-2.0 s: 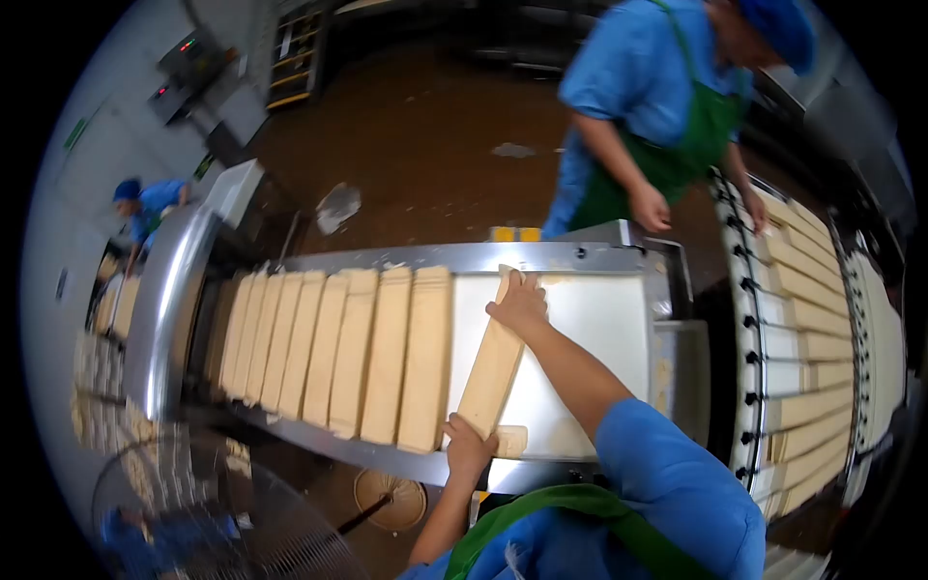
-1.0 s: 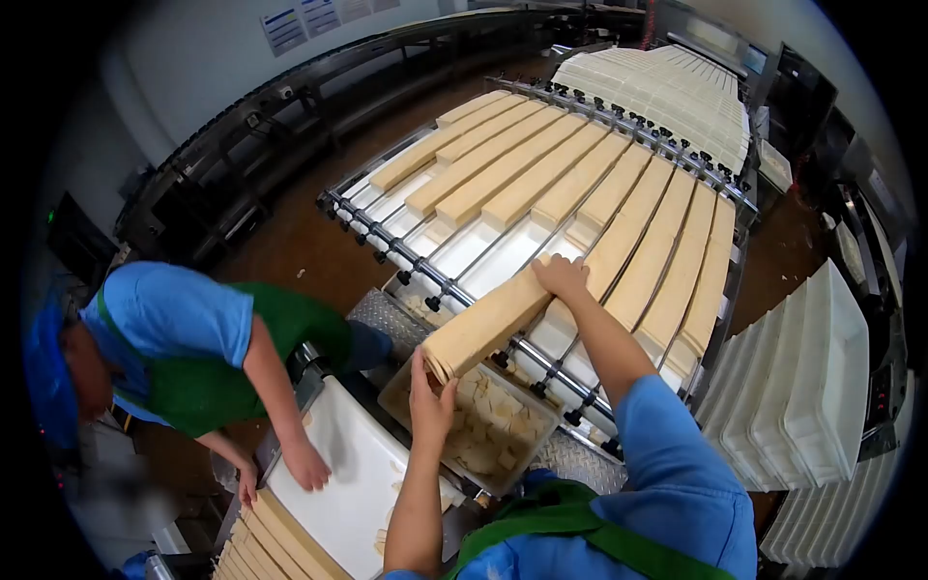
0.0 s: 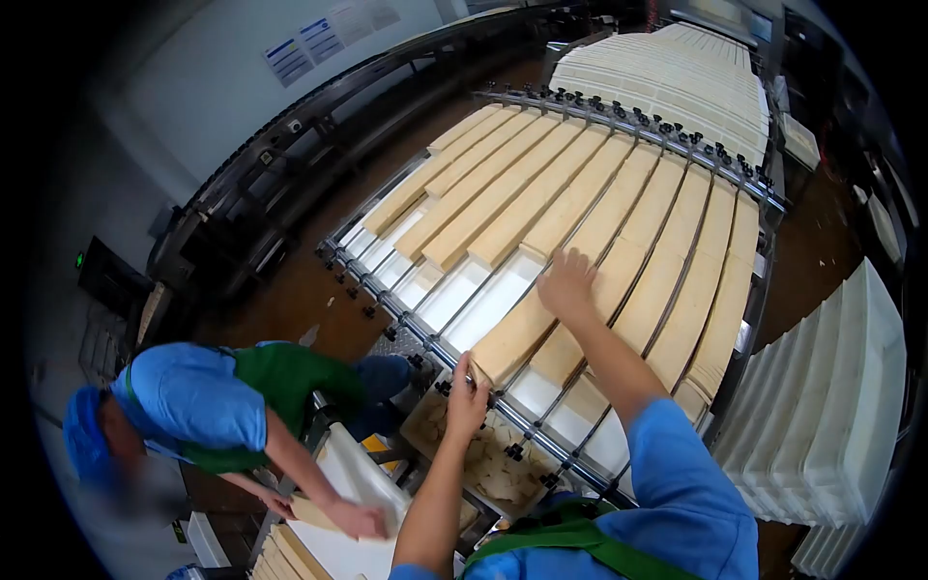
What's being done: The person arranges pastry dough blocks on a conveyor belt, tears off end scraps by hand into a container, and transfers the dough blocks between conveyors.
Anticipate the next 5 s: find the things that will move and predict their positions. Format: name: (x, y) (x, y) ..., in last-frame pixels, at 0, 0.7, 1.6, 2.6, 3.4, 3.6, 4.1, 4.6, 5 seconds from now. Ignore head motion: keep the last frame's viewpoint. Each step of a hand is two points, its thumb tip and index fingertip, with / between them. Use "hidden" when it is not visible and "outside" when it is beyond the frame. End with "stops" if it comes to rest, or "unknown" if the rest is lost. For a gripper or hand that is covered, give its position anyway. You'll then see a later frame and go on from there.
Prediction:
long pastry dough block: (519, 329) (534, 305) hidden hidden hidden hidden hidden hidden hidden
long pastry dough block: (294, 555) (294, 555) (318, 563) (336, 529) (417, 377) (447, 338) (483, 299) (494, 289) (508, 276)
left hand: (481, 384)/(464, 356) (403, 504)/(377, 492) outside (365, 577)/(340, 570) (393, 439)/(359, 418) (408, 399)/(380, 371) (451, 354)/(434, 327) (415, 440)/(398, 421) (421, 519)/(407, 505)
right hand: (542, 277)/(562, 257) (467, 383)/(459, 351) (334, 532)/(318, 514) (306, 500)/(310, 469) (454, 309)/(492, 290) (495, 281)/(518, 272) (492, 287)/(496, 271) (442, 352)/(437, 347) (456, 342)/(453, 331)

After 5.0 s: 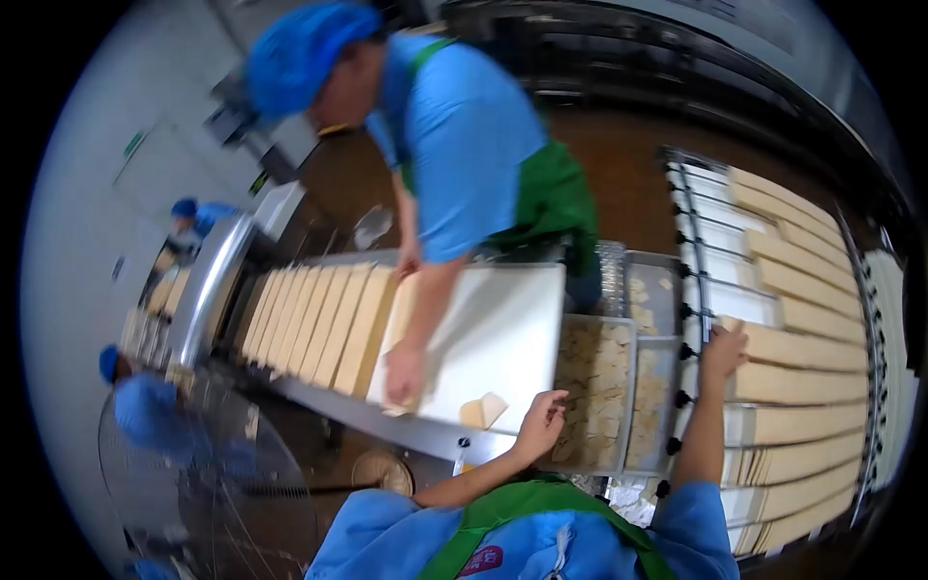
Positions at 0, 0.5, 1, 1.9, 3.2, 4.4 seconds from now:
long pastry dough block: (364, 331) (364, 331) (383, 330) (384, 332) (681, 563) (748, 560)
left hand: (557, 414)/(563, 393) (389, 396)/(366, 386) (374, 390)/(347, 377) (383, 385)/(354, 368) (594, 568)/outside (661, 564)/(675, 571)
right hand: (713, 336)/(717, 327) (647, 372)/(644, 366) (468, 355)/(469, 346) (374, 289)/(394, 267) (732, 538)/(737, 544) (757, 535)/(773, 536)

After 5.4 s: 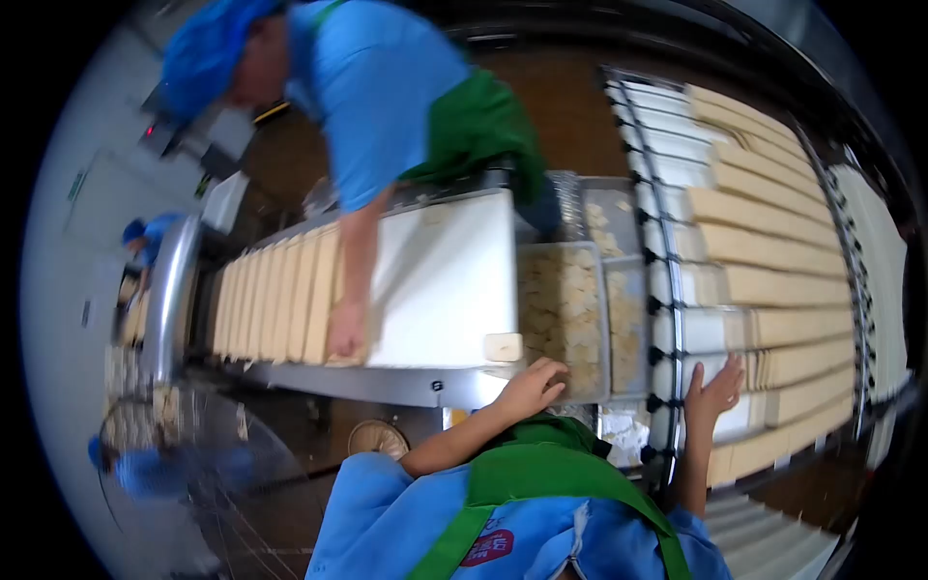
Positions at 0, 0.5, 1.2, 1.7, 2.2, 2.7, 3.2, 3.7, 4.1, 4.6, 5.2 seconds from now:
long pastry dough block: (319, 296) (319, 296) (357, 286) (359, 289) (381, 293) (492, 279) (682, 431) (709, 427) (740, 423) (774, 419) (744, 409)
left hand: (560, 387)/(562, 370) (372, 352)/(348, 347) (347, 346)/(320, 343) (352, 347)/(318, 340) (359, 344)/(332, 332) (433, 324)/(412, 289) (588, 445)/(619, 455) (630, 449)/(650, 450) (671, 436)/(691, 439) (636, 394)/(645, 386) (461, 341)/(451, 324)
right hand: (700, 366)/(733, 354) (610, 334)/(623, 306) (427, 302)/(429, 284) (329, 250)/(338, 227) (355, 242)/(379, 212) (526, 246)/(572, 244) (744, 411)/(744, 423) (764, 402)/(765, 409) (762, 414)/(777, 406) (683, 434)/(684, 425) (646, 375)/(651, 359)

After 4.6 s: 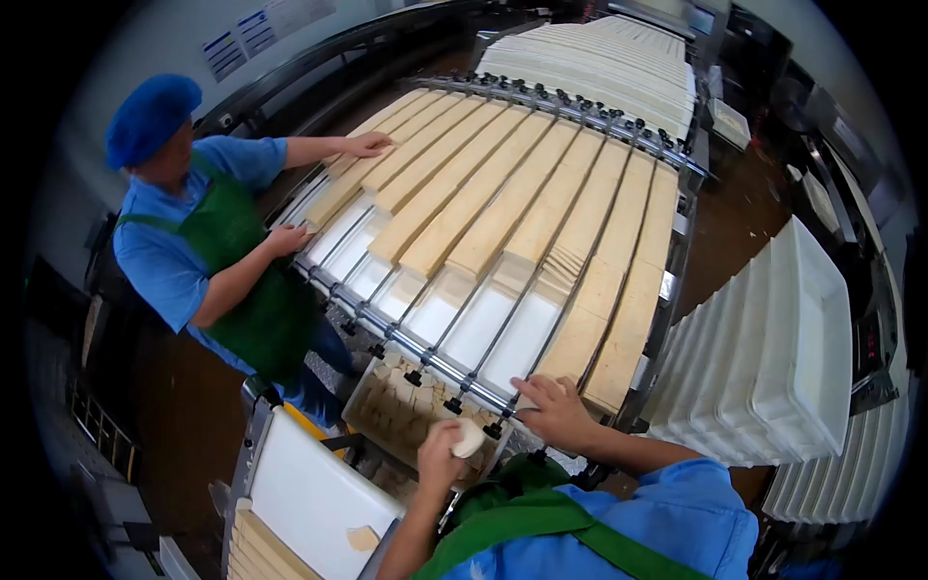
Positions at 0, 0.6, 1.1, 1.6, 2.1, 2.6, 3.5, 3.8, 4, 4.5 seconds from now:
long pastry dough block: (583, 322) (540, 361) hidden hidden hidden hidden hidden hidden hidden hidden
long pastry dough block: (273, 548) (273, 548) (296, 541) (295, 540) (313, 513) (365, 451) (510, 348) (520, 331) (532, 308) (497, 328)
left hand: (466, 444)/(460, 437) (355, 527)/(338, 524) outside (331, 576)/outside (343, 560)/(315, 556) (357, 512)/(321, 493) (476, 423)/(475, 392) (484, 407)/(486, 373) (493, 390)/(495, 355) (429, 431)/(406, 405)
right hand: (531, 423)/(524, 417) (460, 423)/(449, 411) (318, 504)/(310, 494) (247, 531)/(234, 509) (269, 476)/(266, 439) (388, 385)/(421, 361) (546, 272)/(561, 266) (551, 280)/(559, 271) (520, 321)/(521, 299) (488, 384)/(481, 377)

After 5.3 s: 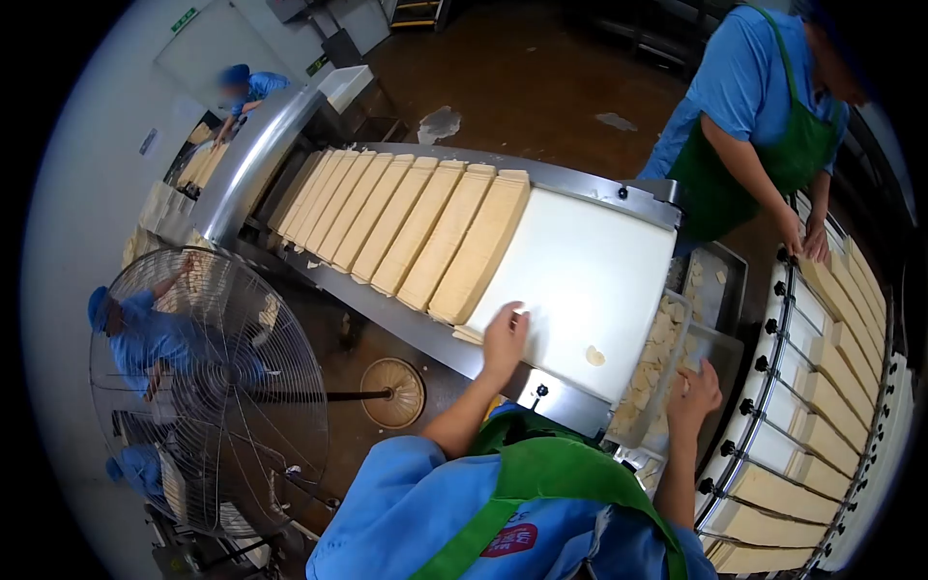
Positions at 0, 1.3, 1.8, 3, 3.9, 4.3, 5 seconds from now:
long pastry dough block: (480, 248) (545, 255) (725, 365) (806, 468) (811, 471) (800, 464) hidden
long pastry dough block: (416, 231) (416, 231) (416, 231) (416, 231) (416, 231) (468, 245) (486, 246)
left hand: (528, 319)/(516, 305) (505, 331)/(491, 289) (630, 360)/(649, 320) (756, 447)/(778, 435) (658, 379)/(668, 357) (456, 317)/(427, 300) (466, 308)/(431, 285)
right hand: (682, 381)/(684, 373) (584, 222)/(621, 217) (754, 372)/(770, 397) (808, 463)/(812, 470) (753, 429)/(759, 422) (686, 368)/(696, 354) (501, 211)/(521, 187)

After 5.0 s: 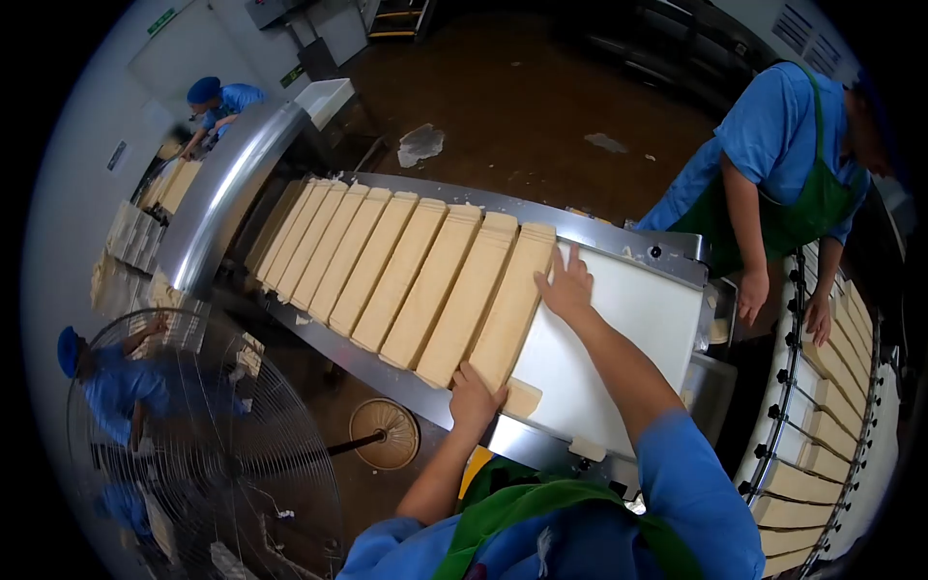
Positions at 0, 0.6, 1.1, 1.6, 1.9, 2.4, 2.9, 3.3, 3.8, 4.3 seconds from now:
long pastry dough block: (513, 309) (546, 330) (698, 385) (782, 433) (786, 440) (797, 447) (815, 464) stops
left hand: (506, 389)/(464, 365) (524, 396)/(489, 365) (641, 413)/(646, 373) (766, 443)/(786, 414) (771, 443)/(787, 420) (783, 444)/(798, 424) (774, 441)/(789, 424) (691, 436)/(699, 426) (657, 453)/(658, 428) (657, 470)/(661, 448)
right hand: (539, 278)/(560, 250) (569, 272)/(599, 250) (740, 373)/(765, 381) (808, 446)/(801, 455) (813, 445)/(806, 453) (813, 455)/(815, 458) (785, 451)/(796, 437) (781, 447)/(792, 438) stops

